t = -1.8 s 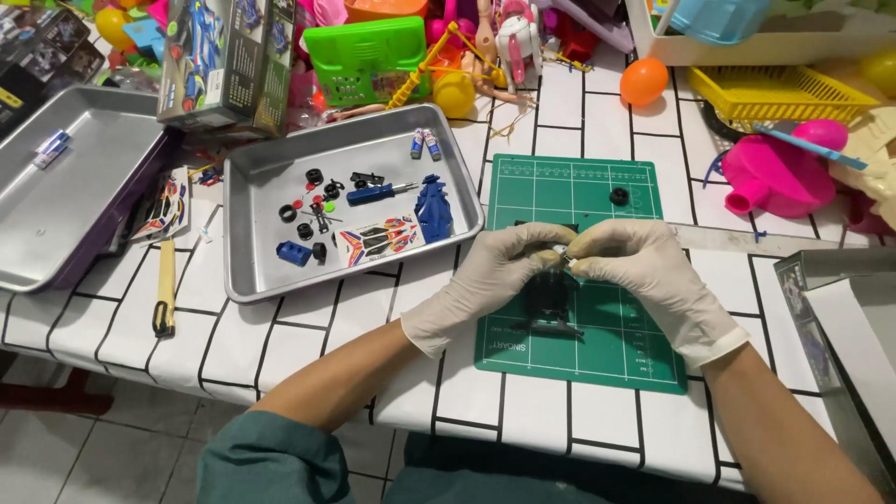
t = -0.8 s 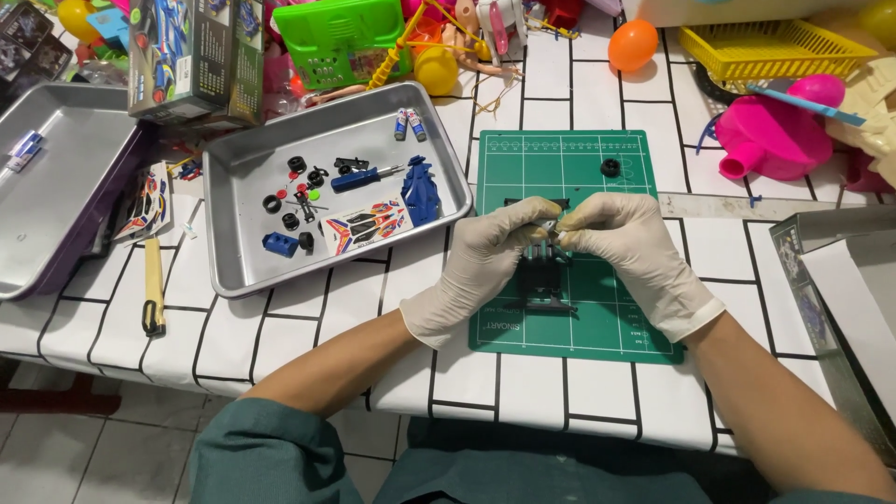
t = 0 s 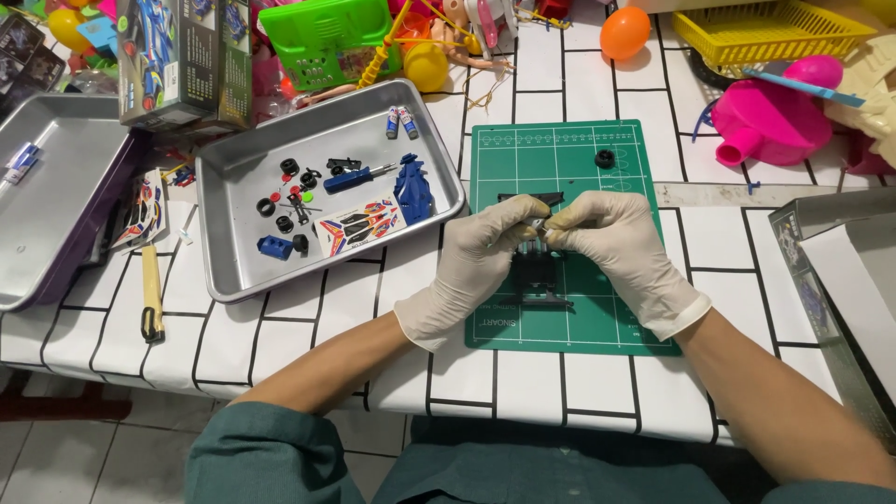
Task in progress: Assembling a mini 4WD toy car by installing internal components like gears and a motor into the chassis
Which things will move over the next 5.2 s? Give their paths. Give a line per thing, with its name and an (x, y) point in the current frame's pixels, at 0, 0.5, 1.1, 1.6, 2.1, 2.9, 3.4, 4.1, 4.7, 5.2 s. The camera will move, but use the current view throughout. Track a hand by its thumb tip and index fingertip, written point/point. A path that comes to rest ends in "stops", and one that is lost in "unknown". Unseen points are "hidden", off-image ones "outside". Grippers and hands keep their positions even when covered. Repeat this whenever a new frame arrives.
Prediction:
small silver motor with white gear: (538, 225) (536, 227) (538, 204) (538, 210) (545, 206) hidden hidden hidden hidden hidden
left hand: (542, 222)/(552, 212) (540, 222)/(553, 214) (543, 202)/(550, 179) (551, 209)/(550, 182) (544, 202)/(550, 177) (562, 235)/(556, 198) (560, 239)/(551, 216) (558, 225)/(563, 213) (563, 235)/(558, 225) (563, 250)/(554, 226)
right hand: (536, 241)/(549, 224) (535, 238)/(548, 223) (540, 216)/(551, 196) (543, 229)/(552, 203) (538, 220)/(557, 203) (533, 224)/(545, 203) (541, 232)/(547, 215) (537, 228)/(548, 212) (536, 230)/(545, 217) (536, 235)/(542, 223)

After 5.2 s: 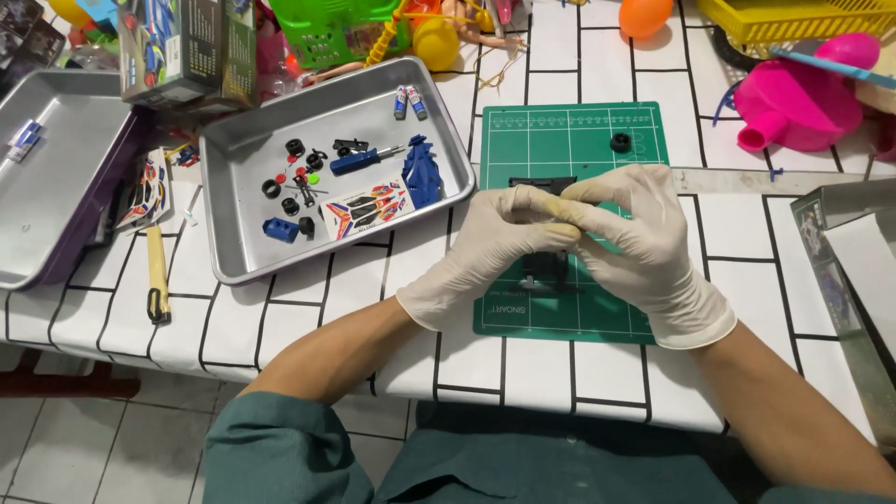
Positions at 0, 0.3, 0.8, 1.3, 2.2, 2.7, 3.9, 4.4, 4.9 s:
small silver motor with white gear: hidden hidden (598, 195) (639, 224) stops
left hand: (578, 240)/(569, 214) (580, 234)/(573, 210) (538, 170)/(559, 169) (494, 145)/(501, 166) (317, 72)/(303, 138) (253, 91)/(265, 131) (279, 161)/(283, 160) (274, 134)/(280, 133) (283, 150)/(290, 149)
right hand: (550, 223)/(557, 211) (553, 221)/(561, 205) (593, 202)/(600, 176) (633, 234)/(636, 216) (638, 196)/(639, 165) (650, 162)/(639, 142) (640, 166)/(644, 139) (643, 169)/(647, 145) (644, 170)/(645, 150)

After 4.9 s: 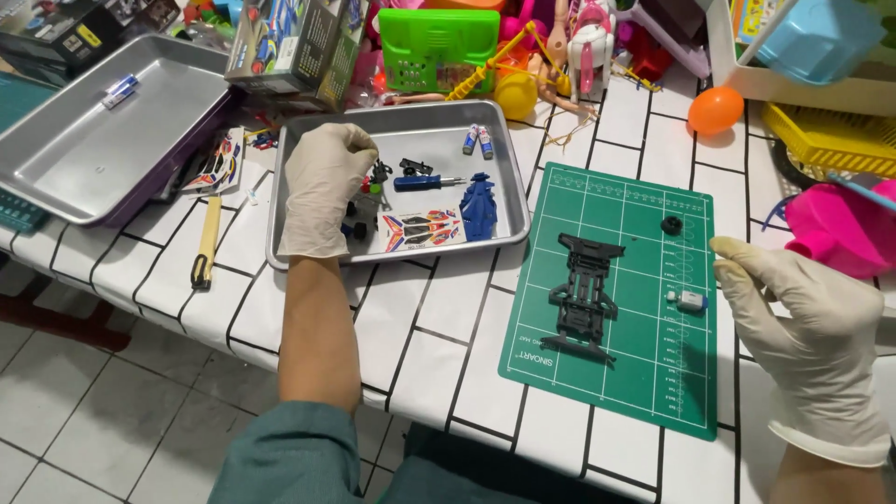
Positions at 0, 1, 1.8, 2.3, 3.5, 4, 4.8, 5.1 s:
small metal contact clip: hidden hidden hidden hidden hidden (598, 307) (619, 293) hidden
left hand: (371, 158)/(377, 158) (389, 184)/(400, 181) (363, 196)/(370, 189) (362, 203)/(369, 195) (525, 214)/(537, 194) (602, 289)/(613, 271) (625, 296)/(632, 283) (621, 295)/(626, 281)
right hand: (725, 260)/(731, 241) (731, 271)/(732, 251) (747, 263)/(743, 243) (743, 262)/(740, 244) (648, 276)/(642, 265) (618, 294)/(607, 293) (641, 290)/(633, 298) (633, 289)/(626, 297)

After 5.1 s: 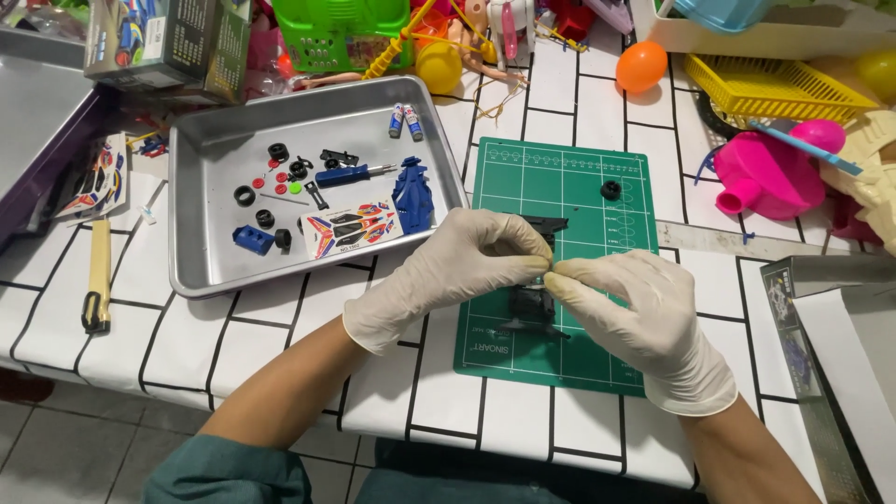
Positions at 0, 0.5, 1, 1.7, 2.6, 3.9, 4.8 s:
left hand: (549, 274)/(553, 259) (540, 268)/(547, 258) (534, 267)/(540, 259) (518, 263)/(524, 247) (514, 337)/(526, 267) (513, 317)/(522, 275) (515, 316)/(521, 276)
right hand: (558, 268)/(550, 278) (540, 274)/(541, 285) (544, 270)/(539, 280) (561, 271)/(552, 267) (546, 289)/(546, 287) (560, 280)/(546, 273) (558, 295)/(541, 288)

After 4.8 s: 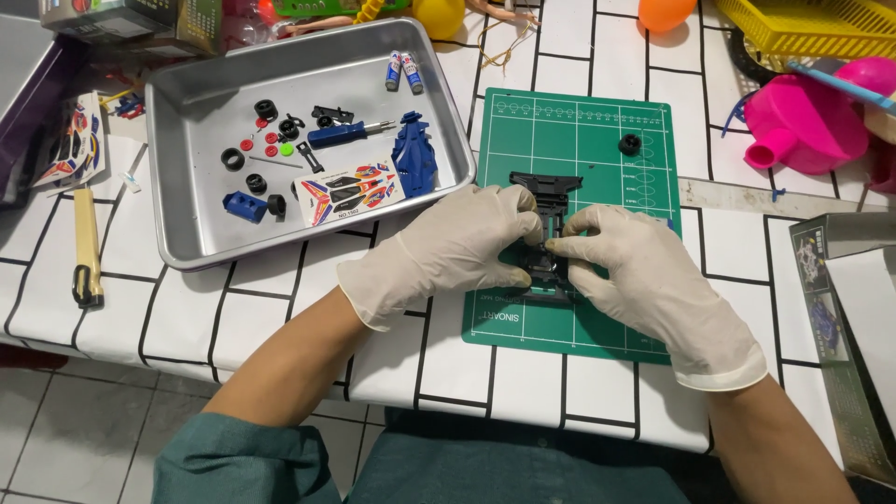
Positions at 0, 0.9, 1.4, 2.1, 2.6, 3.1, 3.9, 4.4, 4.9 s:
left hand: (526, 285)/(533, 242) (529, 288)/(532, 244) (525, 289)/(532, 244) (526, 288)/(531, 243) (538, 263)/(538, 237) (464, 141)/(454, 148) (267, 146)/(268, 124) (260, 140)/(266, 128) (225, 127)/(248, 100)
right hand: (572, 262)/(554, 254) (579, 266)/(551, 257) (580, 264)/(555, 250) (581, 261)/(554, 249) (595, 245)/(562, 222) (610, 224)/(584, 205) (624, 204)/(599, 191) stops

